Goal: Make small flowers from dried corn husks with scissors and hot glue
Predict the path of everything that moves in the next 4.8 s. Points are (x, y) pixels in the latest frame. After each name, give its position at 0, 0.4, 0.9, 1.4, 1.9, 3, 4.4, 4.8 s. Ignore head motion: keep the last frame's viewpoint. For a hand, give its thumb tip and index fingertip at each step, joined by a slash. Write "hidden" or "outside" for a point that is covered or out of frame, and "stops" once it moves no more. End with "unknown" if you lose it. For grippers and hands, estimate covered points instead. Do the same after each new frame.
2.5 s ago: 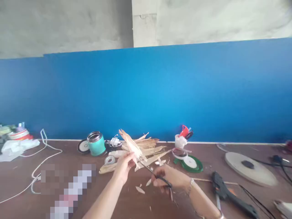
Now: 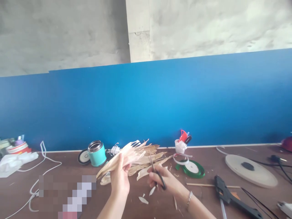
black-handled scissors: (154, 170) (149, 180) (150, 176) (150, 176) (149, 176) (161, 163) (154, 180) (153, 179)
pale dried corn husk: (123, 158) (124, 159) (127, 163) (126, 164) (126, 164) (134, 161) (130, 152) (130, 152)
left hand: (123, 154)/(122, 154) (123, 155)/(123, 156) (131, 159)/(130, 160) (131, 159)/(131, 160) (131, 159)/(130, 161) (134, 157)/(133, 157) (131, 157)/(133, 155) (133, 158)/(135, 156)
right hand: (149, 173)/(148, 175) (144, 187)/(143, 184) (144, 180)/(144, 181) (143, 181)/(145, 182) (143, 180)/(146, 183) (153, 167)/(155, 163) (153, 191)/(152, 190) (150, 190)/(149, 188)

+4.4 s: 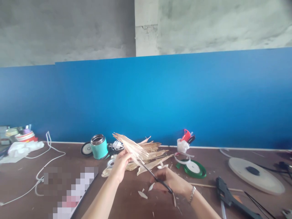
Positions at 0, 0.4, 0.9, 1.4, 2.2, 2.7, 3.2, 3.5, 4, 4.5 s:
left hand: (133, 153)/(134, 151) (135, 154)/(136, 152) (136, 154)/(136, 154) (136, 154)/(137, 153) (136, 154)/(137, 152) (137, 155)/(138, 154) (137, 155)/(138, 154) (137, 156)/(139, 155) stops

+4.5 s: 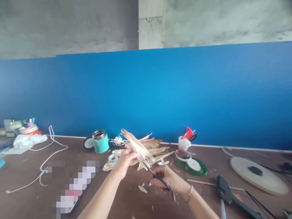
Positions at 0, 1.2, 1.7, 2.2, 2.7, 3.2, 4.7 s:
right hand: (150, 183)/(151, 183) (152, 185)/(151, 187) (152, 187)/(150, 186) (154, 187)/(150, 187) (154, 183)/(152, 183) (151, 182)/(151, 183) (151, 180)/(152, 182)

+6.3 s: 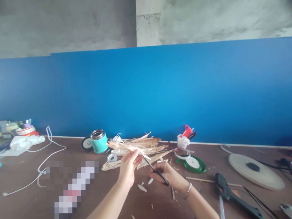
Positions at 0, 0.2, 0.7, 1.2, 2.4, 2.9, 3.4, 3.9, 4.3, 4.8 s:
black-handled scissors: (153, 169) (153, 168) (153, 168) (165, 160) (163, 155) (149, 173) (149, 170) (149, 169) (151, 167) (152, 166)
pale dried corn husk: (128, 149) (126, 151) (126, 150) (127, 147) (128, 151) (125, 153) (125, 157) (126, 157) (128, 159) (130, 160)
left hand: (139, 151)/(136, 153) (139, 151)/(136, 153) (139, 151)/(137, 154) (132, 148)/(130, 150) (139, 151)/(138, 153) (132, 150)/(132, 152) (136, 152)/(137, 156) (135, 152)/(135, 156) (140, 155)/(142, 161) (142, 158)/(141, 162)
right hand: (149, 176)/(151, 178) (148, 176)/(151, 177) (148, 176)/(152, 178) (160, 165)/(160, 166) (156, 157)/(157, 157) (143, 181)/(143, 175) (143, 177)/(144, 174) (141, 174)/(146, 175) (143, 170)/(147, 173) (145, 170)/(149, 172)

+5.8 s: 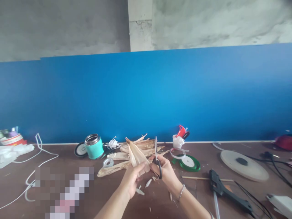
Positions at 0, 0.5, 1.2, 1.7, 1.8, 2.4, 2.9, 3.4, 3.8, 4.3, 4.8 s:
black-handled scissors: (157, 159) (150, 168) (146, 172) (146, 172) (149, 168) (152, 164) (145, 173) (145, 173) (145, 173) stops
pale dried corn husk: (137, 156) (120, 157) (123, 164) (124, 165) (122, 160) (129, 149) (127, 149) (127, 149) (128, 148) stops
left hand: (146, 162)/(146, 160) (131, 153)/(130, 154) (136, 158)/(137, 168) (138, 158)/(138, 164) (138, 157)/(137, 161) (138, 155)/(137, 159) (137, 154)/(135, 160) (137, 155)/(135, 158) stops
right hand: (148, 164)/(151, 161) (149, 177)/(146, 171) (140, 181)/(142, 179) (140, 177)/(144, 178) (141, 171)/(145, 172) (144, 168)/(146, 166) (139, 177)/(138, 177) (138, 177)/(139, 177) (138, 177)/(140, 178) (140, 177)/(141, 178) (141, 176)/(142, 178)

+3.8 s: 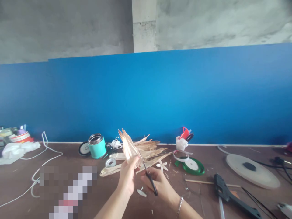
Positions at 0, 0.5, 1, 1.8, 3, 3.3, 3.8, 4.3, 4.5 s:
right hand: (140, 178)/(142, 179) (143, 179)/(143, 179) (143, 177)/(144, 180) (144, 176)/(144, 180) (144, 180)/(145, 181) (144, 182)/(145, 182) (145, 184)/(142, 179) (145, 179)/(144, 176) (144, 179)/(144, 178)

